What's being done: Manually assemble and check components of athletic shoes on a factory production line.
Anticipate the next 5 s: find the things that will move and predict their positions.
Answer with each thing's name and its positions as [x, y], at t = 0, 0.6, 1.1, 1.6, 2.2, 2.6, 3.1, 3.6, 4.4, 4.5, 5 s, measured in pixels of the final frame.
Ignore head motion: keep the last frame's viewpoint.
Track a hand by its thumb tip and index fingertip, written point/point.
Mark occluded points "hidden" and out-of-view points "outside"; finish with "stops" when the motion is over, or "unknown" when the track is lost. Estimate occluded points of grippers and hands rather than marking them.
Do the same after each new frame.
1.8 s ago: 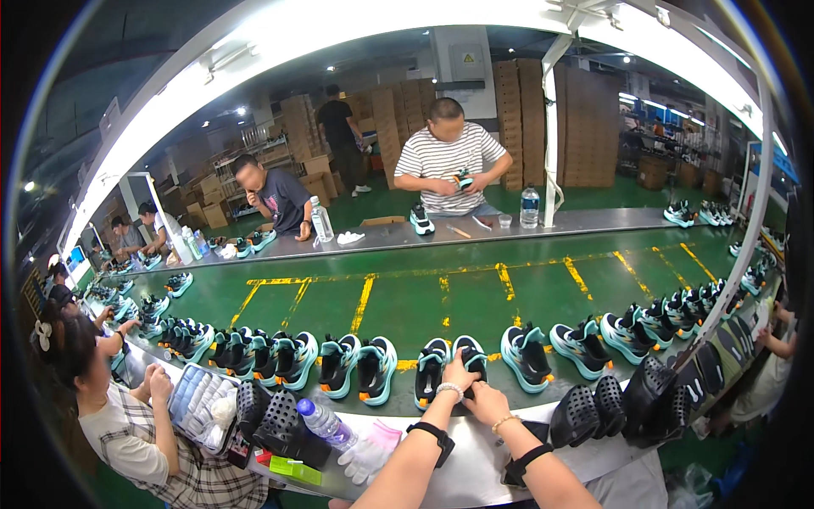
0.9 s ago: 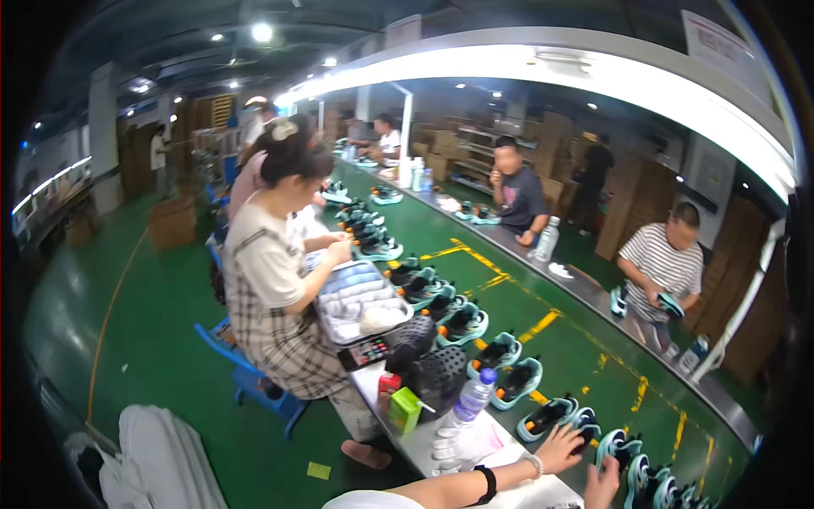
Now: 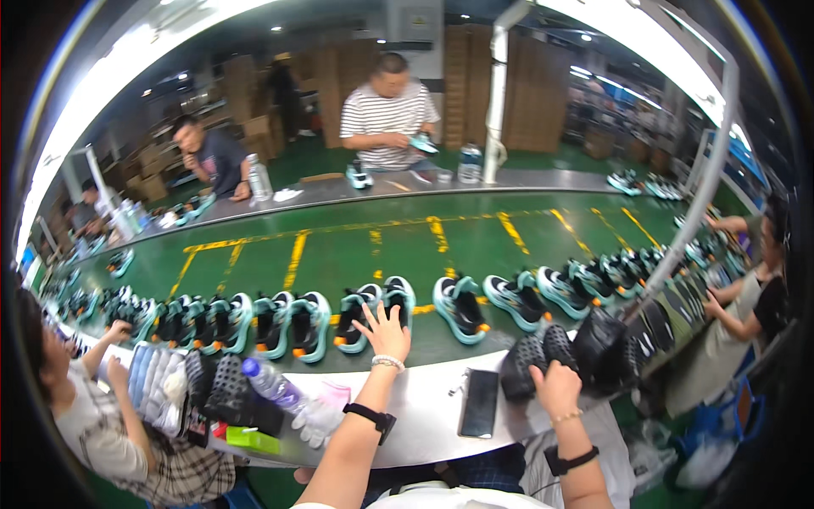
black and turquoise sneaker: [516, 300] [516, 300] [516, 300] [516, 300] [516, 300] [516, 300] [516, 300] [516, 300] [522, 311] [510, 309] [482, 309]
black perforated shoe insert: [524, 364] [543, 342] [456, 308] hidden hidden hidden hidden hidden hidden hidden hidden
black perforated shoe insert: [558, 347] [558, 347] [558, 347] [558, 347] [558, 347] [558, 347] [558, 347] [558, 347] [564, 350] [563, 343] [494, 325]
left hand: [403, 329]/[394, 309] [463, 343]/[460, 331] [451, 298]/[443, 301] [439, 303]/[439, 308] [455, 325]/[453, 301] [451, 326]/[443, 304] [442, 329]/[434, 307] [437, 296]/[428, 268] [512, 326]/[516, 306] [507, 334]/[509, 310] [477, 339]/[474, 328]
right hand: [532, 370]/[551, 375] [542, 351]/[566, 362] [458, 308]/[469, 308] [444, 308]/[445, 314] [448, 345]/[452, 341] [444, 347]/[447, 346] [439, 349]/[443, 348] [531, 340]/[546, 318] [572, 366]/[594, 354] [575, 359]/[596, 349] [511, 333]/[525, 322]

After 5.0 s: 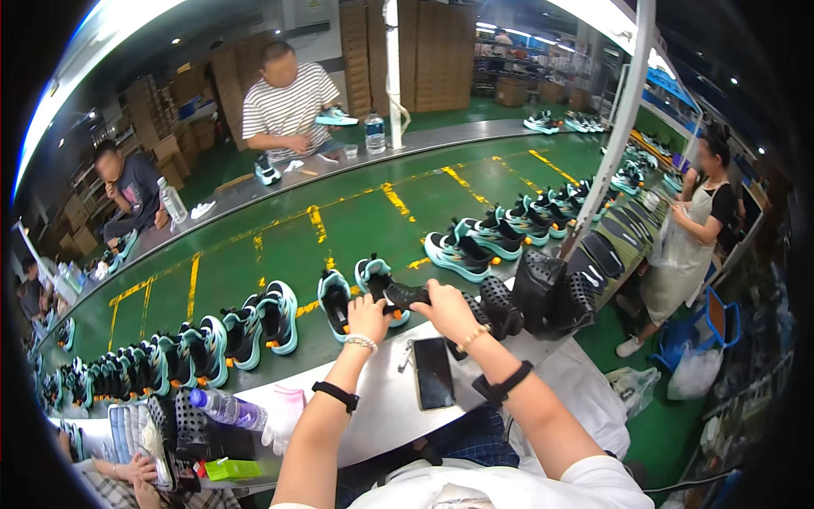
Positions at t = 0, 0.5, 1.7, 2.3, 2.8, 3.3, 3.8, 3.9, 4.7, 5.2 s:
black and turquoise sneaker: [379, 288] [378, 282] [371, 290] [349, 292] [333, 303] stops
black and turquoise sneaker: [458, 256] [458, 256] [458, 256] [458, 256] [452, 261] [415, 278] [379, 294] stops
black perforated shoe insert: [406, 296] [387, 276] hidden hidden hidden hidden hidden hidden hidden hidden
black perforated shoe insert: [473, 312] [473, 312] [473, 312] [473, 312] [480, 315] [478, 314] [475, 298] [447, 290] [377, 285] [376, 288]
left hand: [389, 317]/[382, 306] [392, 317]/[384, 309] [367, 294]/[355, 275] [342, 300]/[323, 274] [443, 282]/[444, 260] [419, 299]/[411, 291] [361, 276]/[352, 265] [359, 274]/[346, 257] [368, 274]/[365, 276] [373, 280]/[371, 281]
right hand: [413, 306]/[427, 290] [385, 287]/[388, 284] [367, 323]/[371, 316] [381, 340]/[382, 311] [475, 329]/[485, 316] [473, 325]/[491, 314] [473, 311]/[496, 310] [447, 306]/[469, 301] [371, 296]/[381, 296] [371, 298]/[388, 297]

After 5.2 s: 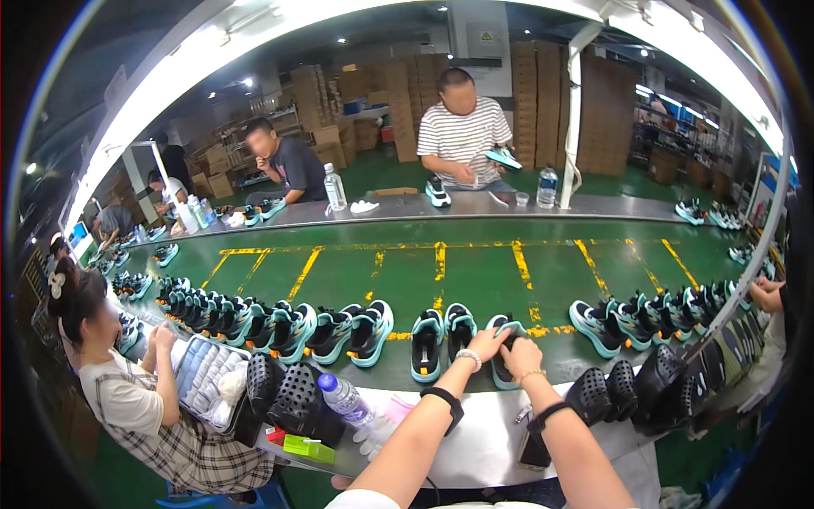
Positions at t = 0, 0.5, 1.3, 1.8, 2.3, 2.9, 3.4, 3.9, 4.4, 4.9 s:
black and turquoise sneaker: [595, 328] [595, 328] [590, 324] [586, 325] [535, 346] [538, 346] [538, 346] [536, 344] stops
black perforated shoe insert: [622, 387] [622, 387] [622, 387] [622, 387] [622, 387] [642, 380] [647, 383] [646, 342] [539, 334] [535, 331]
left hand: [508, 330]/[503, 330] [516, 354]/[504, 324] [499, 347]/[492, 330] [508, 353]/[488, 329] [502, 350]/[481, 322] [501, 350]/[485, 342] [515, 342]/[505, 318] [541, 383]/[535, 356] [541, 378]/[537, 358] [542, 378]/[538, 366]
right hand: [500, 346]/[514, 350] [498, 377]/[509, 371] [583, 318]/[590, 315] [584, 326]/[596, 320] [528, 345]/[526, 339] [645, 393]/[655, 383] [639, 401]/[661, 387] [642, 364]/[666, 344] [543, 343]/[552, 337] [538, 340]/[538, 337]

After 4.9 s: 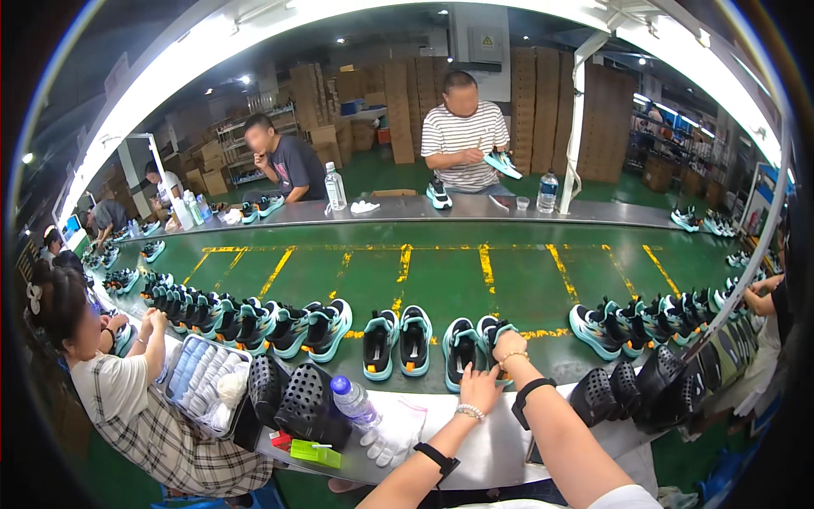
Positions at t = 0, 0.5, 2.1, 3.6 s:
left hand: [500, 383]/[496, 370] [495, 348]/[492, 322] outside outside
right hand: [500, 344]/[501, 341] [495, 374]/[502, 368] [635, 417]/[625, 410] [632, 457]/[610, 460]

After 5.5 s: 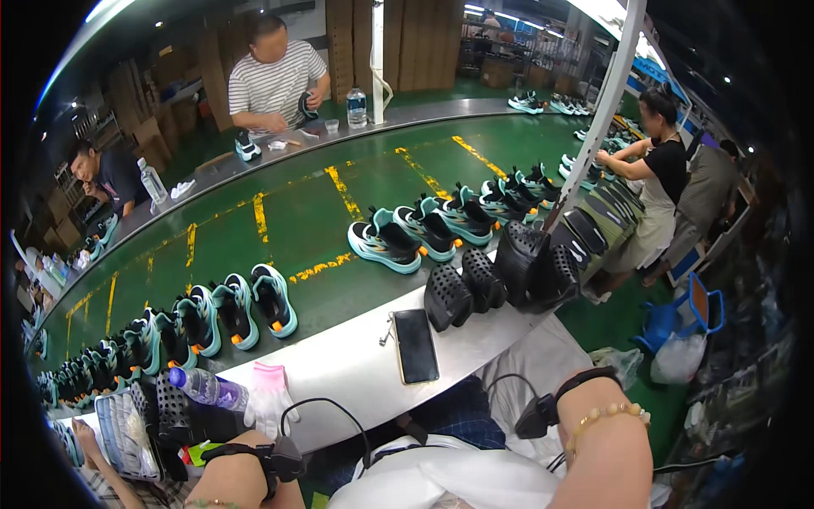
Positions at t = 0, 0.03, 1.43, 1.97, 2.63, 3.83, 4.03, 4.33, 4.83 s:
black perforated shoe insert: [448, 295] [448, 295] [448, 295] [454, 285] [460, 256] [386, 245] hidden hidden hidden
left hand: outside outside [437, 488]/[470, 474] [404, 269]/[394, 245] [377, 260]/[368, 246] [382, 232]/[372, 236] [379, 235]/[373, 238] [397, 251]/[372, 230] [395, 254]/[373, 230]
right hand: outside outside [472, 406]/[452, 406] [467, 281]/[490, 280] [468, 261]/[495, 261] [381, 249]/[392, 254] [382, 244]/[389, 250] [391, 268]/[398, 263] [394, 283]/[396, 270]

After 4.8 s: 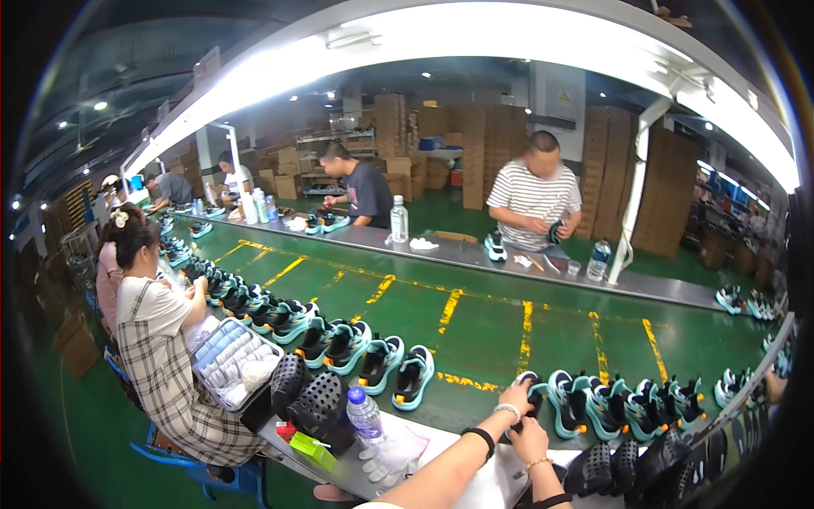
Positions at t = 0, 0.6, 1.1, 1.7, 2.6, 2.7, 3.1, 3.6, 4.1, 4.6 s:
black and turquoise sneaker: [567, 403] [567, 403] [567, 403] [567, 403] [540, 409] [538, 407] [535, 405] stops
black perforated shoe insert: [625, 464] [630, 457] [627, 463] [629, 464] [545, 404] [544, 401] [541, 399] [531, 401] hidden hidden
left hand: [530, 409]/[528, 380] [510, 411]/[509, 383] [513, 401]/[509, 380] [522, 390]/[524, 368] [530, 437]/[533, 423] [529, 436]/[531, 423] [521, 434]/[524, 428] [514, 416]/[520, 406] [521, 407]/[517, 384] [526, 414]/[523, 382]
right hand: [510, 432]/[519, 422] [616, 468]/[632, 461] [613, 478]/[637, 469] [614, 482]/[640, 471] [543, 413]/[556, 407] [544, 406]/[550, 405] [535, 408]/[539, 407] [520, 419]/[527, 422] [512, 433]/[523, 429] [508, 435]/[520, 429]

